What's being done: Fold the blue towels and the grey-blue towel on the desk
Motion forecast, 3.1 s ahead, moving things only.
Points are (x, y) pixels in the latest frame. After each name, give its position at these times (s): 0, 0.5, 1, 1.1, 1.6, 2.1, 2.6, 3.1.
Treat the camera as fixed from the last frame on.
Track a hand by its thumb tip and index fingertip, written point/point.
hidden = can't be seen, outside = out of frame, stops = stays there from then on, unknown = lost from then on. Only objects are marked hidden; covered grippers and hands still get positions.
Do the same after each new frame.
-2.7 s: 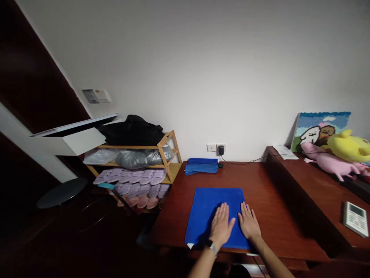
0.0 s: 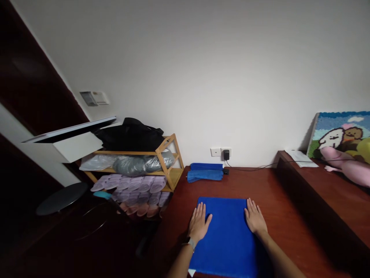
left hand: (210, 216)/(204, 205) (247, 212)/(244, 201) (199, 208)/(197, 198) (197, 207)/(195, 198) (203, 224)/(201, 210) (181, 225)/(181, 214) stops
right hand: (245, 210)/(248, 201) (247, 212)/(247, 202) (246, 211)/(248, 201) (247, 211)/(248, 201) (247, 211)/(248, 202) (246, 211)/(248, 201) (248, 273)/(244, 250) (208, 245)/(213, 228)

